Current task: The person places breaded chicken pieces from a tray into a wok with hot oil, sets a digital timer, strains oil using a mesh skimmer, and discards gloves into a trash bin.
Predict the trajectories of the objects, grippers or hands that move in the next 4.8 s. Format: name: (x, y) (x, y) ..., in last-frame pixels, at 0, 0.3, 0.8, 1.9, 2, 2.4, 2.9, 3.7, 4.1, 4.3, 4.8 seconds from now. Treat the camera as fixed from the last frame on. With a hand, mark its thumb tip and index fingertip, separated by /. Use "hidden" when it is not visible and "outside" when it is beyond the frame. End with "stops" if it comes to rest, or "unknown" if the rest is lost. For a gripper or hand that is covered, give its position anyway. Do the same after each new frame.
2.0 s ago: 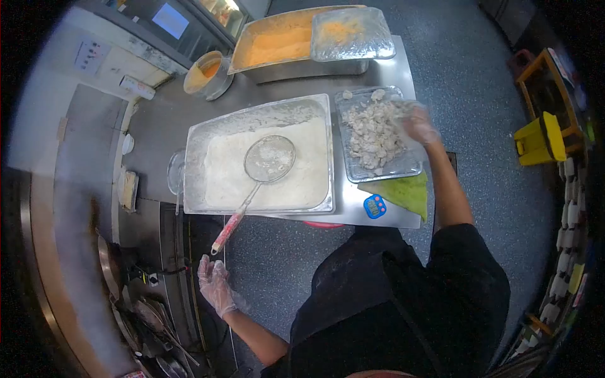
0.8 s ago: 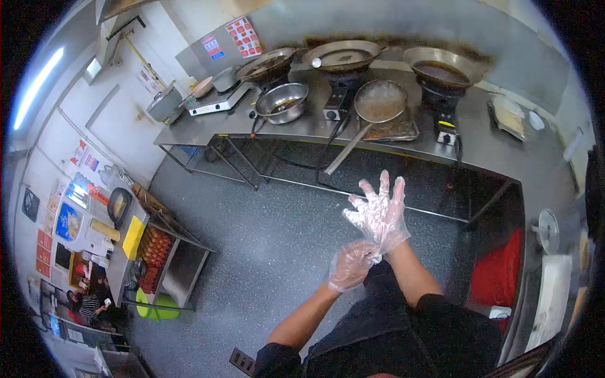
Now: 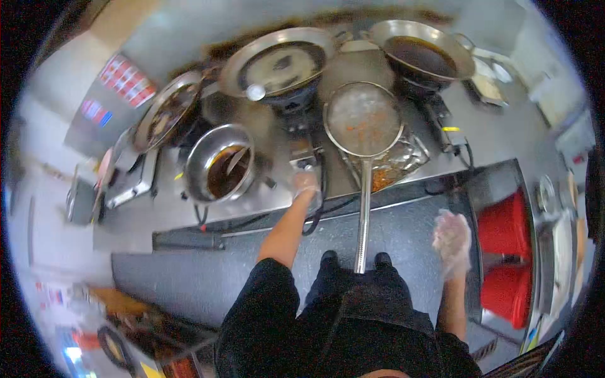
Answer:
small mesh skimmer: (237, 161) (237, 161) (237, 161) (219, 165) (207, 163) (203, 186) (199, 65) (277, 54) (268, 78) (248, 80) (253, 59)
steel bowl of dark oil: (220, 163) (220, 163) (220, 163) (220, 163) (220, 163) (220, 163) (220, 163) (220, 163) (220, 163) (218, 167) (235, 163)
left hand: (313, 167)/(307, 175) (316, 171)/(310, 176) (305, 166)/(313, 167) (237, 304)/(239, 304) (242, 315)/(243, 316) (235, 294)/(238, 295) (213, 264)/(215, 266) (219, 265)/(223, 266) (196, 210)/(199, 210) (196, 199)/(197, 198) (206, 195)/(210, 197)
right hand: (465, 214)/(451, 208) (403, 185)/(400, 188) (397, 176)/(394, 178) (249, 177)/(256, 177) (244, 184)/(249, 180) (234, 193)/(241, 197) (231, 92)/(236, 89) (300, 61)/(302, 60) (283, 70)/(285, 70) (262, 66)/(265, 69) (274, 59)/(276, 58)

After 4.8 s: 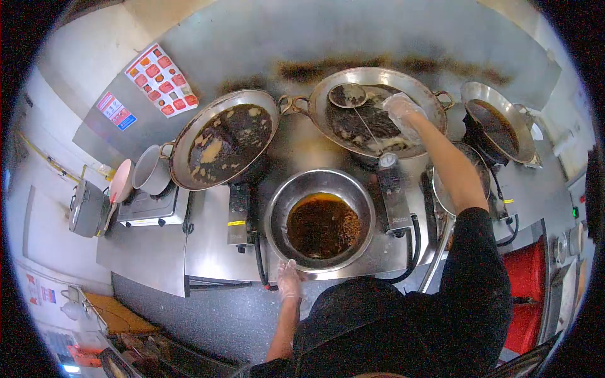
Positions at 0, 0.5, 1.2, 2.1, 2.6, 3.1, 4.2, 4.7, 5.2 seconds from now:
small mesh skimmer: (349, 95) (350, 83) (367, 104) (347, 213) (351, 225) (339, 225) (409, 109) (391, 140) (350, 116)
steel bowl of dark oil: (320, 220) (332, 219) stops
left hand: (291, 261)/(290, 260) (302, 262)/(302, 259) (280, 288)/(280, 283) (293, 281)/(295, 279) (296, 265)/(298, 264) (285, 283)/(291, 284) (295, 315)/(302, 321) (290, 315)/(297, 320) (286, 312)/(293, 317)
right hand: (388, 109)/(387, 107) (386, 89)/(384, 94) (423, 127)/(425, 134) (403, 291)/(401, 274) (403, 297)/(402, 282) (408, 276)/(406, 278) (443, 118)/(444, 118) (434, 115)/(435, 110) (399, 112)/(398, 112)

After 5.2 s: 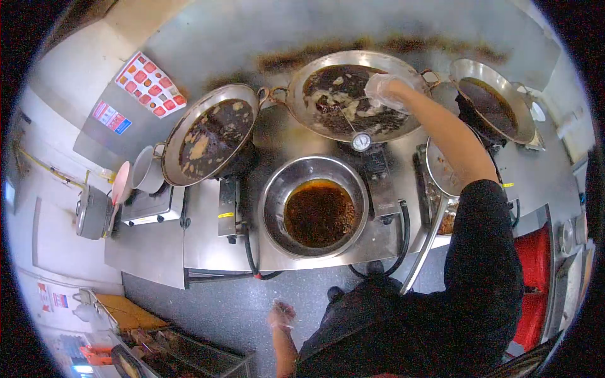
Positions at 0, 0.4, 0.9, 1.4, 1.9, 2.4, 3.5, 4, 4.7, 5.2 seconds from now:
small mesh skimmer: (329, 102) (332, 80) (332, 74) (345, 83) (353, 96) (353, 100) (287, 177) (320, 202) (326, 215) (305, 216)
left hand: (275, 301)/(282, 305) (274, 303)/(280, 308) (274, 314)/(280, 318) (271, 314)/(278, 318) (263, 314)/(269, 319) (256, 314)/(261, 318) (259, 316)/(262, 316) (260, 313)/(263, 316) (266, 315)/(269, 317) (272, 309)/(276, 311)
right hand: (374, 93)/(373, 93) (362, 94)/(359, 90) (362, 79)/(359, 78) (389, 95)/(397, 97) (404, 113)/(412, 115) (409, 120)/(414, 135) (370, 243)/(370, 237) (378, 277)/(379, 264) (389, 279)/(389, 268) (392, 269)/(393, 260)

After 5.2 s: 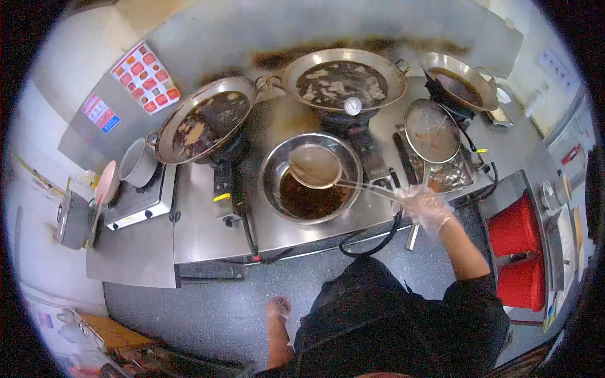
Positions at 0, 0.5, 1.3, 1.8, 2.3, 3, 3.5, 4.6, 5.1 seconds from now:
small mesh skimmer: (316, 166) (378, 56) (323, 90) (334, 62) (322, 59) (339, 64) (327, 64) (312, 169) (309, 188)
left hand: (276, 297)/(280, 298) (294, 290)/(297, 290) (314, 290)/(319, 290) (312, 299)/(317, 301) (304, 316)/(309, 314) (285, 302)/(288, 305) (267, 305)/(275, 309) (269, 305)/(275, 309) (273, 302)/(279, 308)
right hand: (402, 203)/(401, 197) (414, 51)/(415, 49) (361, 76)/(359, 77) (358, 72)/(357, 74) (352, 69)/(356, 69) (383, 76)/(383, 77) (385, 80)/(390, 93) (378, 220)/(377, 214) (366, 224)/(374, 210)

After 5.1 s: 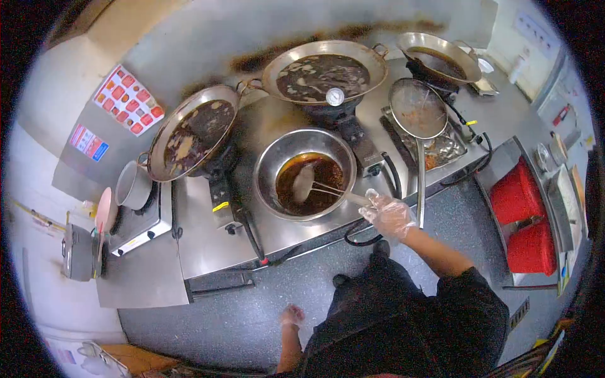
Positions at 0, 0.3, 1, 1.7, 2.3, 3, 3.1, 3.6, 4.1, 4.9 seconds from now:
clear tray of breaded chicken: hidden hidden (572, 254) (572, 254) (572, 254) (573, 253) (573, 255) (574, 281) (557, 296) (562, 295)
left hand: (287, 303)/(294, 308) (310, 298)/(308, 301) (434, 254)/(433, 258) (564, 264)/(561, 265) (556, 251)/(554, 250) (568, 256)/(567, 256) (568, 259)/(566, 259) (568, 292)/(567, 284) (547, 322)/(545, 315) (553, 318)/(552, 313)
right hand: (367, 211)/(373, 196) (411, 213)/(414, 201) (551, 320)/(551, 312) unknown

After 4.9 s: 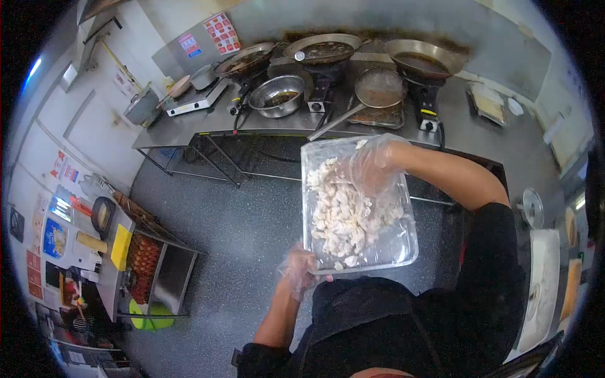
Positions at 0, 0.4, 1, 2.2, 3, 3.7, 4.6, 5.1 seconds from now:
clear tray of breaded chicken: (357, 205) (359, 216) (363, 219) (360, 207) stops
handful of breaded chicken pieces: hidden (366, 190) (367, 148) (434, 135) (438, 134) hidden hidden hidden
left hand: (316, 254)/(320, 242) (315, 259)/(324, 241) (324, 261)/(331, 242) (319, 265)/(326, 264) (327, 265)/(327, 258) (332, 275)/(325, 260) (324, 271)/(321, 259) (328, 267)/(325, 255)
right hand: (370, 185)/(346, 171) (365, 200)/(341, 183) (370, 179)/(362, 162) (437, 141)/(432, 133) (427, 180)/(430, 181) (432, 169)/(435, 174) (436, 179)/(434, 179) (467, 131)/(468, 122)

